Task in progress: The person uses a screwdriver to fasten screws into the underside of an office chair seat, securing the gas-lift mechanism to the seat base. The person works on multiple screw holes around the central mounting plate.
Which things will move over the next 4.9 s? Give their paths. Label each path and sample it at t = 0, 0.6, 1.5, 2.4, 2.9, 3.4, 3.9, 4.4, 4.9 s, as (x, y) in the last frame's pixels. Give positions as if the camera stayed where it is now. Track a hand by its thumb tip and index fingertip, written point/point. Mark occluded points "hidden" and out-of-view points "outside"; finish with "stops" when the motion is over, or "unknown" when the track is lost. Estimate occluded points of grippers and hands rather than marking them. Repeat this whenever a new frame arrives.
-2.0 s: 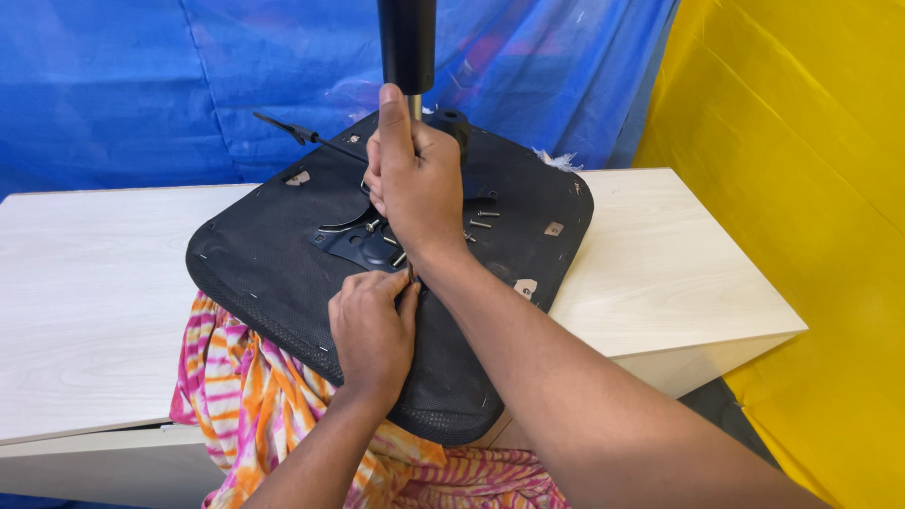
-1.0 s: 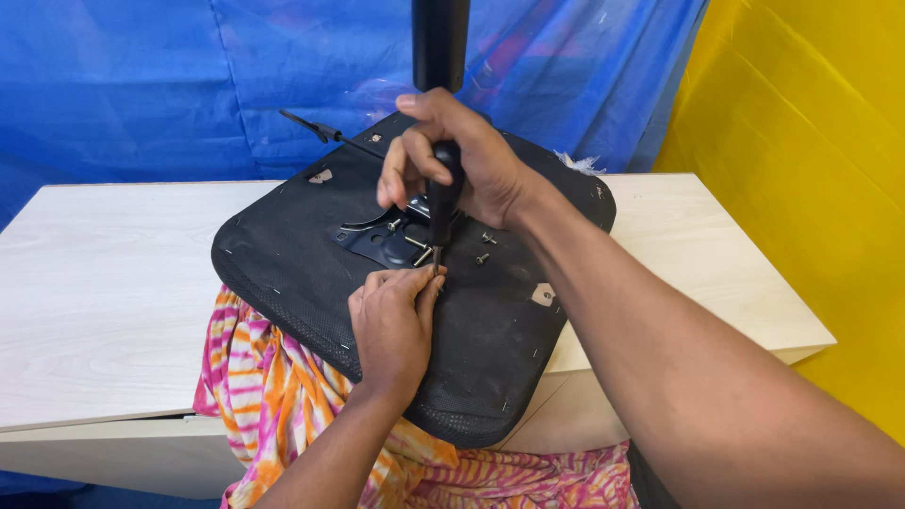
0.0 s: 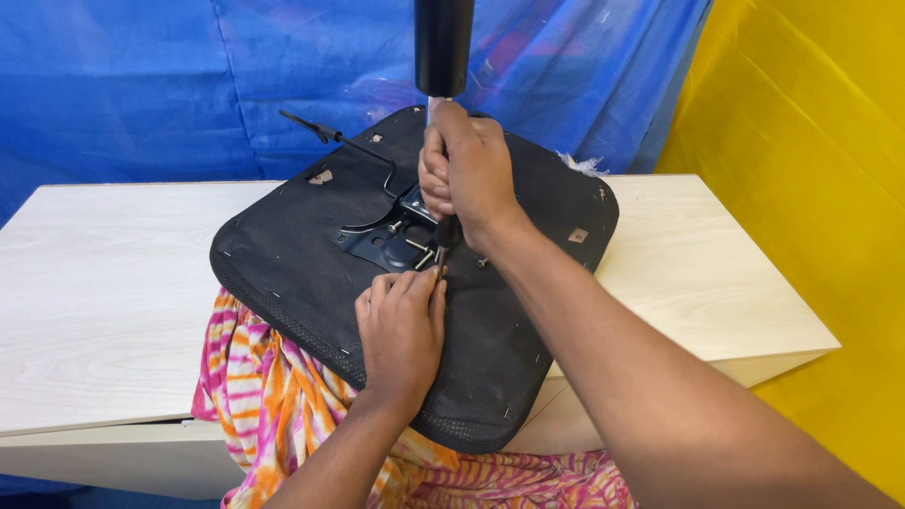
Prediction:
black-handled screwdriver: (447, 223) (457, 199) (453, 206) (591, 248) (497, 260) (578, 275) (546, 249) (527, 228) (536, 240)
small silver screw: (482, 262) (482, 262) (482, 262) (482, 262) (482, 262) (482, 262) (482, 262) (506, 255) (534, 265)
left hand: (442, 282)/(438, 267) (444, 284)/(437, 269) (442, 289)/(438, 272) (443, 286)/(443, 277) (422, 284)/(435, 266) stops
right hand: (438, 101)/(458, 171) (439, 93)/(471, 171) (424, 121)/(435, 187) (537, 219)/(559, 236) (477, 269)/(482, 256) (542, 280)/(552, 280) (515, 255)/(524, 252) (500, 234)/(516, 235) (501, 254)/(516, 255)

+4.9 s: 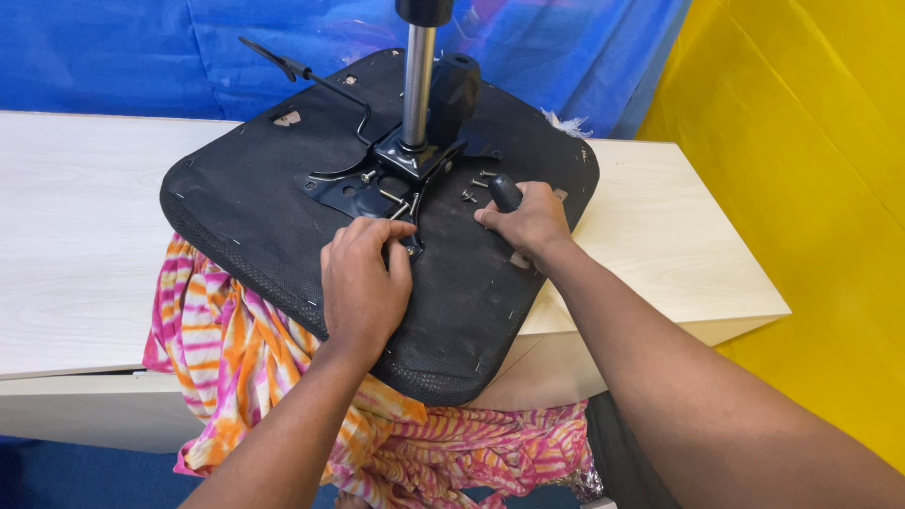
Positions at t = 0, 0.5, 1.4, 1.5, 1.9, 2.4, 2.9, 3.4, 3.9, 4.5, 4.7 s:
black-handled screwdriver: (512, 202) (590, 245) (572, 252) (571, 252) (584, 221) (606, 167) (594, 155) (593, 157) (583, 159) (563, 151) (551, 160)
small silver screw: (510, 227) (545, 239) (526, 250) (525, 251) (531, 248) (538, 245) (543, 242) (544, 244) (549, 240) stops
left hand: (398, 240)/(408, 229) (400, 237)/(409, 227) (400, 237)/(407, 227) (401, 238)/(407, 228) (458, 252)/(457, 234) (529, 249)/(517, 240) (524, 250)/(524, 236) (526, 253)/(526, 238) (523, 248)/(522, 236) stops
right hand: (475, 216)/(490, 217) (546, 238)/(550, 227) (526, 253)/(529, 243) (525, 252)/(529, 242) (523, 251)/(533, 242) (585, 108)/(588, 145) (580, 100)/(588, 128) (575, 101)/(583, 133) (643, 88)/(584, 114) (607, 68)/(536, 103) (571, 90)/(536, 115)

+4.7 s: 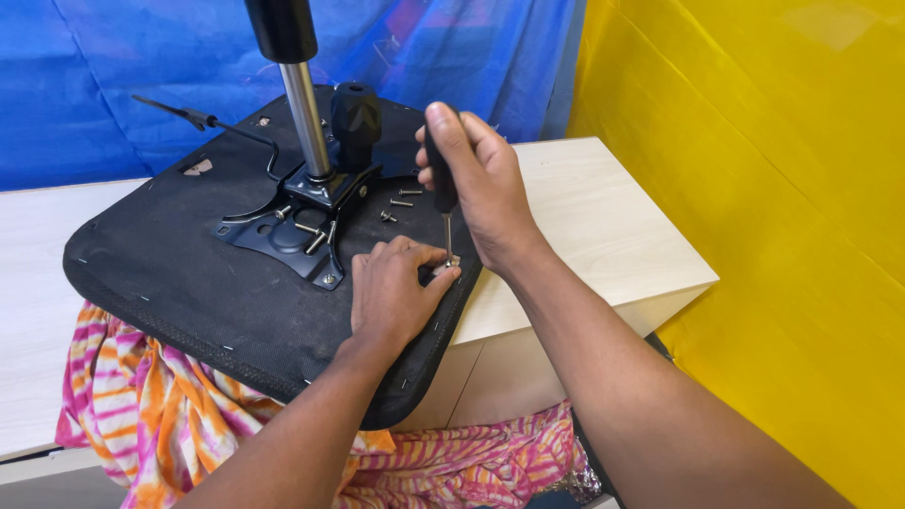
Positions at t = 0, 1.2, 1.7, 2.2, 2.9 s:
black-handled screwdriver: (443, 181) (462, 181) (458, 180) (450, 180) (453, 186)
right hand: (441, 112)/(423, 139) (486, 98)/(430, 134) (441, 107)/(442, 139) (429, 122)/(449, 135) (426, 120)/(445, 136)

